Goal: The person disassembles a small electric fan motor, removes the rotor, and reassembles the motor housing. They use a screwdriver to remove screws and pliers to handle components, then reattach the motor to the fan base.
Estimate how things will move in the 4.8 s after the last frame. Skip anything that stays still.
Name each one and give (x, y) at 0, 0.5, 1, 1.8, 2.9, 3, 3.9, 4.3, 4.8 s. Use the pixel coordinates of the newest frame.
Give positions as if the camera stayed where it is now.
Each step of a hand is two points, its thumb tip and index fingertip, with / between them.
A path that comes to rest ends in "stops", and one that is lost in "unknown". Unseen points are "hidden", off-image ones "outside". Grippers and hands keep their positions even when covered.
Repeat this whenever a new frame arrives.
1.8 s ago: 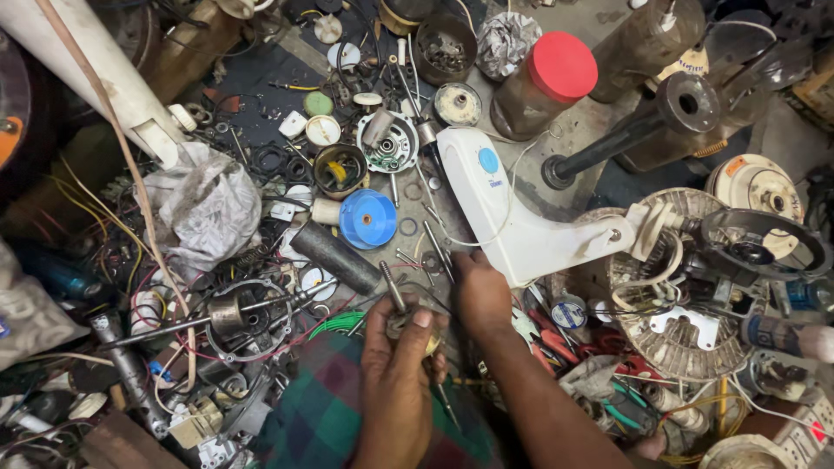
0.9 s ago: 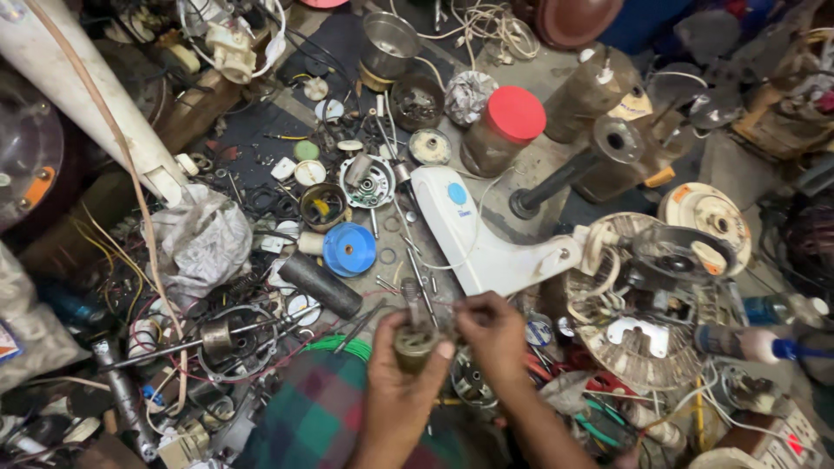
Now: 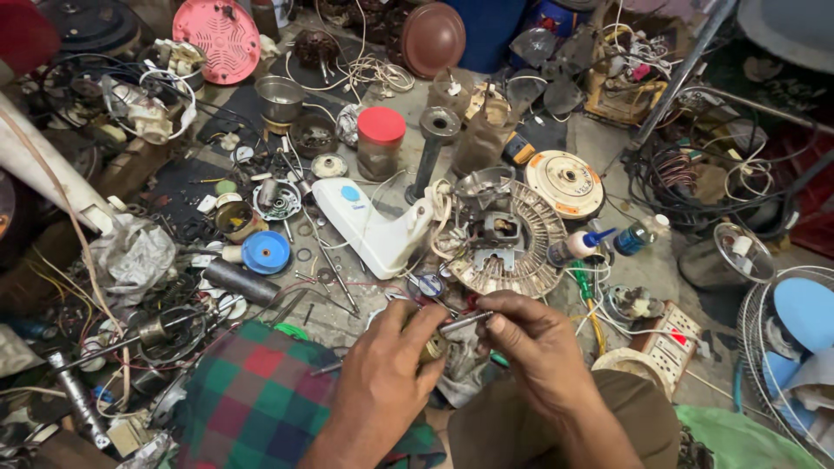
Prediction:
rotor with steel shaft: (433, 341) (435, 344) (428, 346) (437, 347) (424, 310) (428, 311) (446, 291) (457, 296) (553, 271)
left hand: (440, 364)/(440, 311) (430, 365)/(437, 289) (410, 352)/(425, 290) (424, 348)/(441, 289) (438, 316)/(434, 306) (441, 316)/(435, 302) (465, 305)/(444, 271) (473, 310)/(453, 280) (499, 286)/(527, 231)
right hand: (496, 321)/(484, 305) (485, 349)/(477, 331) (477, 356)/(474, 342) (474, 360)/(473, 339) (566, 276)/(600, 265) (561, 270)/(597, 261) (563, 270)/(594, 264) (526, 279)/(525, 270) (535, 267)/(538, 256)

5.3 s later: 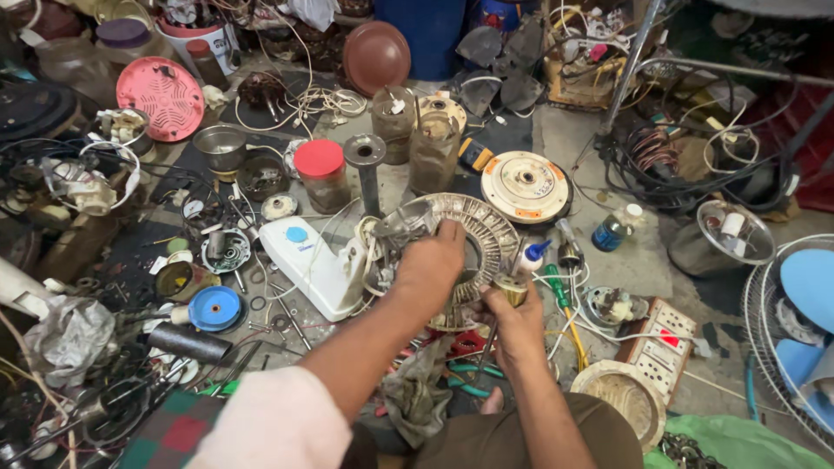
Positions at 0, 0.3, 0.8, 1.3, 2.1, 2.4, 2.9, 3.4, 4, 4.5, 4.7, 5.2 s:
rotor with steel shaft: (508, 292) (504, 298) (453, 332) (412, 353) (370, 343) (357, 338) (390, 342) (354, 339) (365, 341) (360, 337) (373, 337) (381, 339)
fan motor stator body: (443, 261) (420, 301) (406, 325) (372, 346) (395, 335) (396, 334) (406, 342) (398, 331) (403, 335) (402, 330) (408, 333) (400, 339)
left hand: (442, 260)/(451, 234) (405, 344)/(430, 305) (376, 328)/(395, 307) (326, 330)/(366, 322) (340, 324)/(362, 315) (341, 322)/(364, 316) (349, 325)/(368, 316) (338, 322)/(361, 312) (348, 321)/(363, 311) (346, 319)/(364, 309) (353, 323)/(371, 317) (343, 326)/(371, 320)
right hand: (487, 288)/(498, 273) (478, 293)/(491, 284) (431, 324)/(425, 318) (380, 354)/(398, 340) (389, 362)/(382, 338) (389, 356)/(378, 337) (349, 349)/(347, 323) (349, 362)/(353, 325) (370, 340)/(384, 339) (366, 338)/(358, 321) (387, 331)/(390, 322) (456, 337)/(464, 322)

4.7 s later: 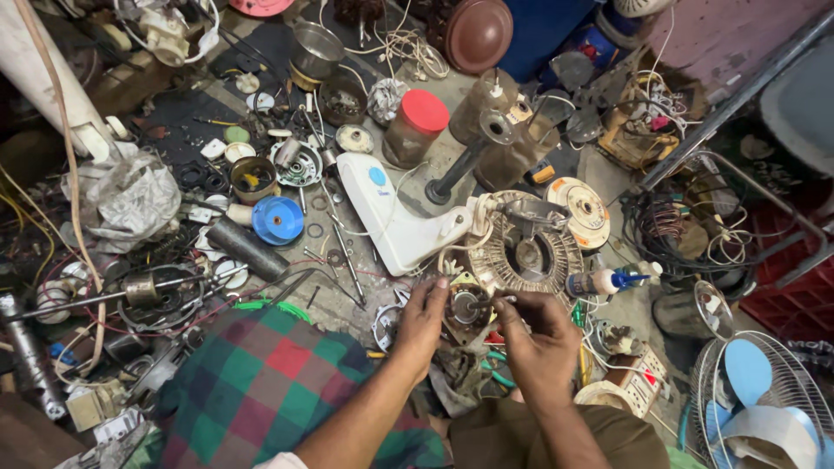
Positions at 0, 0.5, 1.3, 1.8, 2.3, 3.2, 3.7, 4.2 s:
rotor with steel shaft: (467, 307) (462, 311) (454, 301) (456, 302) (454, 305) (426, 308) (423, 293) (412, 283)
fan motor stator body: (465, 310) (462, 313) (453, 307) (454, 308) (453, 310) (426, 313) (423, 297) (412, 288)
oil bottle with blue nozzle: (598, 283) (598, 283) (546, 291) (543, 278) (535, 288) (636, 206) (623, 199) (629, 194)
left hand: (440, 287)/(444, 285) (434, 287)/(448, 288) (424, 280)/(444, 299) (424, 283)/(439, 292) (425, 279)/(436, 289) (394, 286)/(413, 286) (386, 277)/(401, 273) (373, 278)/(384, 269)
right hand: (505, 308)/(510, 301) (531, 330)/(530, 318) (564, 313)/(565, 284) (561, 292)/(553, 274) (555, 302)/(548, 280) (625, 230)/(651, 192) (622, 226)/(633, 186) (634, 217)/(642, 175)

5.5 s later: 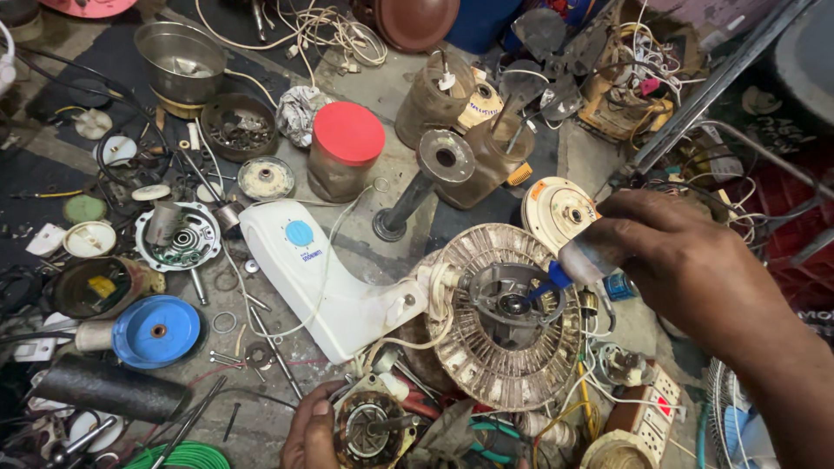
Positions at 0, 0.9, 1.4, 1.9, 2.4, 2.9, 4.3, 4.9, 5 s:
rotor with steel shaft: (370, 429) (354, 412) (356, 391) (351, 408) (362, 408) (364, 412) (335, 397) (368, 409) (370, 412)
fan motor stator body: (371, 426) (357, 418) (358, 397) (354, 414) (365, 413) (366, 418) (333, 404) (369, 416) (371, 419)
metal motor end bracket: (516, 296) (516, 296) (516, 296) (516, 296) (516, 296) (516, 296) (516, 296) (512, 321) (512, 336)
oil bottle with blue nozzle: (581, 263) (605, 304) (583, 351) stops
left hand: (323, 406)/(339, 387) (300, 402)/(333, 383) (294, 393)/(323, 375) (294, 401)/(328, 383) (305, 400)/(337, 384) (307, 402)/(340, 383) (297, 389)/(320, 372) (320, 399)/(347, 379) (321, 400)/(348, 379)
right hand: (636, 261)/(599, 232) (580, 320)/(608, 310) (552, 358)/(585, 339) (416, 325)/(425, 312) (410, 313)/(427, 303) (405, 320)/(423, 314) (725, 465)/(729, 449) (531, 353)/(524, 337) (532, 375)/(526, 361)

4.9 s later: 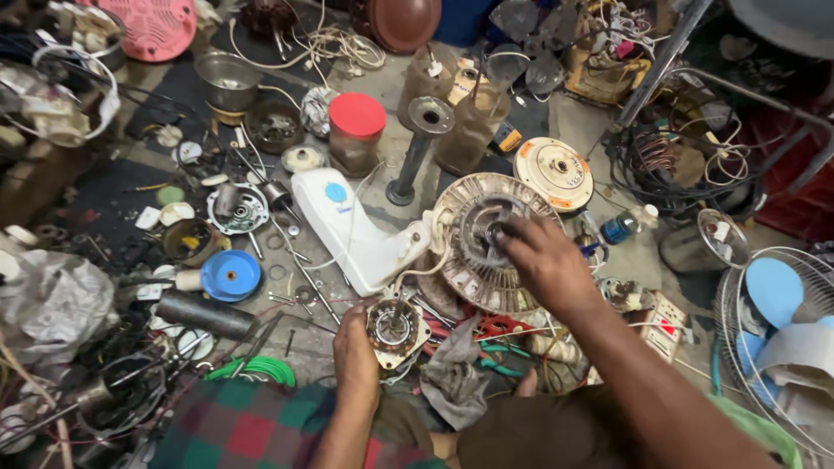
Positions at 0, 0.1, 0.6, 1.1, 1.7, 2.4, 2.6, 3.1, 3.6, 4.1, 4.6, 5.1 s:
rotor with steel shaft: (394, 323) (395, 324) (402, 324) (438, 338) (458, 323) (471, 292) (447, 262) (392, 234) (397, 228) (417, 227) (400, 221) (388, 217)
fan motor stator body: (395, 328) (396, 329) (403, 329) (439, 346) (455, 335) (472, 316) (461, 293) (415, 265) (419, 262) (441, 267) (425, 262) (419, 261)
metal motor end bracket: (495, 232) (496, 244) (499, 255) (494, 228) (475, 222) (455, 173) (400, 136) (345, 135) (358, 144) (377, 160) (371, 165) (362, 168)
left hand: (354, 313)/(375, 303) (355, 314)/(375, 302) (368, 309)/(380, 307) (401, 314)/(409, 312) (500, 235)/(499, 202) (487, 166)/(460, 150) (396, 139)/(376, 137) (319, 148)/(309, 132) (330, 149)/(330, 125) (354, 162)/(354, 136) (350, 166)/(349, 137) (327, 171)/(339, 137)
right hand: (512, 253)/(502, 238) (514, 269)/(505, 255) (504, 290)/(510, 260) (421, 398)/(461, 317) (460, 363)/(469, 314) (483, 332)/(482, 296) (467, 313)/(485, 260) (411, 286)/(448, 225) (423, 286)/(445, 237) (446, 277)/(453, 243) (430, 268)/(435, 247) (433, 250)/(423, 240)

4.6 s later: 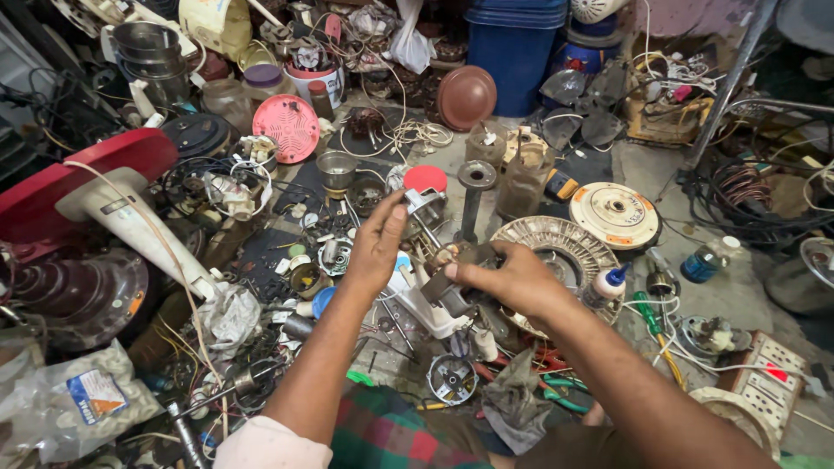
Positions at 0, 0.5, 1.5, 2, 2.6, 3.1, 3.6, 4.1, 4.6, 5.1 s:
fan motor stator body: (456, 275) (453, 276) (446, 261) (449, 264) (439, 260) (444, 274) (439, 265) (441, 261) (445, 275) (443, 264)
metal motor end bracket: (421, 211) (413, 213) (434, 243) (435, 247) (427, 241) (428, 256) (423, 248) (423, 241) (436, 253) (431, 246)
left hand: (400, 209)/(404, 193) (383, 213)/(395, 193) (408, 241)/(424, 228) (458, 306)/(425, 225) (405, 235)/(418, 219) (409, 231)/(424, 228) (452, 269)/(418, 222) (434, 250)/(422, 216) (427, 233)/(435, 226) (420, 228)/(435, 224)
right hand: (453, 275)/(468, 267) (458, 264)/(460, 263) (472, 241)/(449, 259) (476, 236)/(449, 250) (464, 238)/(440, 252) (476, 244)/(441, 267) (476, 235)/(445, 257) (470, 275)/(450, 268) (479, 283)/(460, 278) (478, 272)/(448, 271)

